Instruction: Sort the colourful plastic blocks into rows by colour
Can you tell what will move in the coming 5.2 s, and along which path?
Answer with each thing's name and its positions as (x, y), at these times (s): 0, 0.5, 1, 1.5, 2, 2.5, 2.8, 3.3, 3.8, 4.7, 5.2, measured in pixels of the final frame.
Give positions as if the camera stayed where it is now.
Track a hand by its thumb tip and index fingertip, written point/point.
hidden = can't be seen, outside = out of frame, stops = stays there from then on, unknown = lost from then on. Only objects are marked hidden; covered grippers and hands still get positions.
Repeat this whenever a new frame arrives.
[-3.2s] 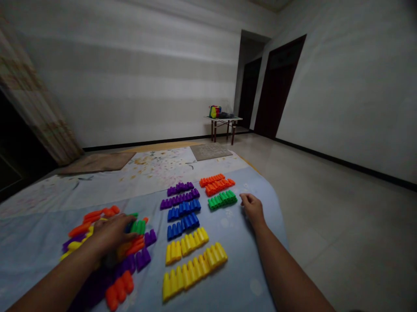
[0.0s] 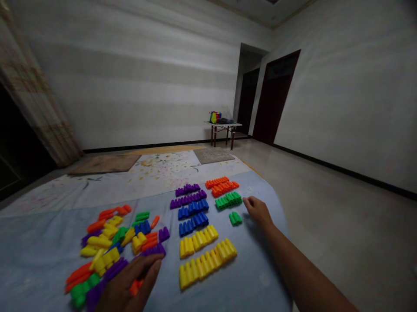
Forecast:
green plastic block: (119, 235) (119, 235) (119, 235) (121, 235) (157, 240) (157, 235) (186, 222) (221, 200) (225, 199) (222, 202) (222, 202)
left hand: (159, 267)/(158, 261) (148, 216)/(144, 215) (127, 228)/(129, 224) (122, 235)/(123, 233) (156, 231)/(164, 221) (165, 237)/(158, 235) (188, 229)/(189, 209) (221, 205)/(221, 190) (224, 203)/(223, 191) (142, 258)/(143, 241) (145, 251)/(144, 238)
right hand: (244, 201)/(246, 208) (246, 207)/(248, 214) (246, 208)/(247, 212) (246, 209)/(247, 212) (246, 208)/(247, 212) (247, 206)/(247, 212) (247, 206)/(246, 211) (248, 204)/(247, 210) (248, 203)/(247, 210) (247, 208)/(247, 212) (247, 208)/(247, 212)

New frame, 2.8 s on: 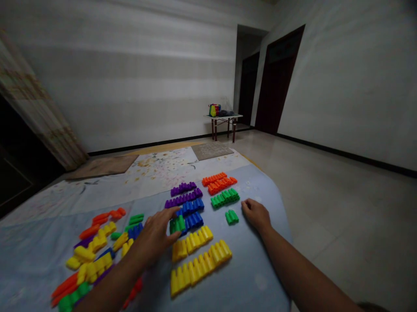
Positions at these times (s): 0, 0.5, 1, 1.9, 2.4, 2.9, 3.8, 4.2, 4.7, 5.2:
green plastic block: (177, 225) (215, 199) (220, 197) (218, 200) stops
yellow plastic block: (128, 247) (128, 247) (128, 247) (128, 247) (131, 253) (142, 251) (174, 249) (182, 247) (182, 246) (195, 238)
left hand: (178, 233)/(180, 211) (215, 204)/(215, 188) (220, 202)/(219, 189) (131, 266)/(133, 247) (133, 259)/(134, 244) (141, 260)/(146, 247) (172, 263)/(171, 244) (180, 257)/(181, 237) (182, 256)/(179, 237) (194, 248)/(192, 231)

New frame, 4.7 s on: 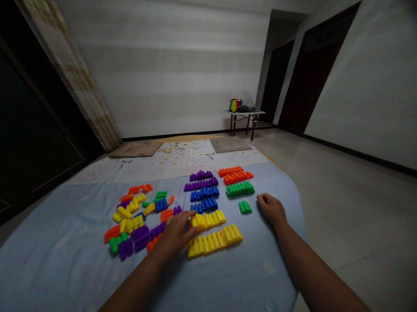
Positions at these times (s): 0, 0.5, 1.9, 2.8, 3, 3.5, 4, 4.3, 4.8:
yellow plastic block: (198, 221) (210, 217) stops
yellow plastic block: (134, 224) (134, 224) (134, 224) (134, 224) (134, 224) (134, 224) (138, 219) (139, 218) (157, 217)
orange plastic block: (152, 245) (152, 245) (152, 245) (152, 245) (152, 245) (164, 233) (167, 226) stops
left hand: (198, 228)/(196, 213) (208, 223)/(207, 210) (208, 226)/(206, 211) (153, 221)/(153, 216) (155, 244)/(156, 231) (165, 239)/(168, 231) (139, 220)/(141, 213) (138, 222)/(140, 213) (163, 220)/(160, 215)

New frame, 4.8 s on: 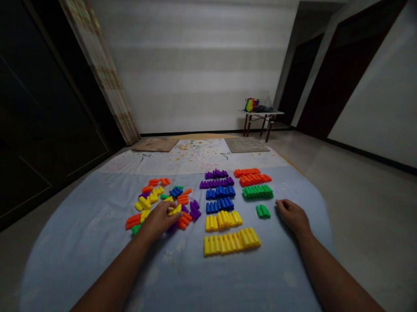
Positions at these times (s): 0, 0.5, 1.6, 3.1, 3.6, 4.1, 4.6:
yellow plastic block: (174, 210) (176, 209) (230, 237) (231, 240) stops
orange plastic block: (184, 221) (184, 221) (184, 221) (184, 221) (184, 221) (182, 212) hidden
purple plastic block: (171, 225) (171, 225) (171, 225) (178, 212) (175, 213) (170, 215) (153, 204)
left hand: (181, 213)/(178, 208) (180, 216)/(180, 205) (233, 248)/(235, 231) (176, 216)/(188, 210) (177, 218)/(174, 213) (175, 216)/(170, 207) (161, 204)/(156, 201)

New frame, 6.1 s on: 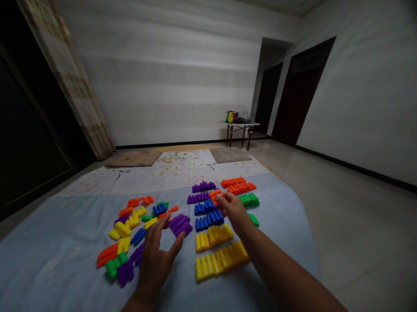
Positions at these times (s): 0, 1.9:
orange plastic block: (215, 197) (239, 180)
left hand: (181, 234)/(170, 216) (185, 239)/(178, 225)
right hand: (216, 197)/(215, 201) (239, 168)/(239, 170)

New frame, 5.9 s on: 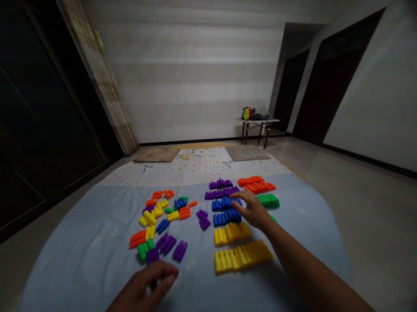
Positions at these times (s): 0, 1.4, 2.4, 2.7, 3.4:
purple plastic block: (205, 224) (193, 223) (192, 219) (211, 191) (213, 183)
right hand: (234, 203)/(230, 199) (249, 205)/(245, 204) (251, 204)/(246, 202) stops

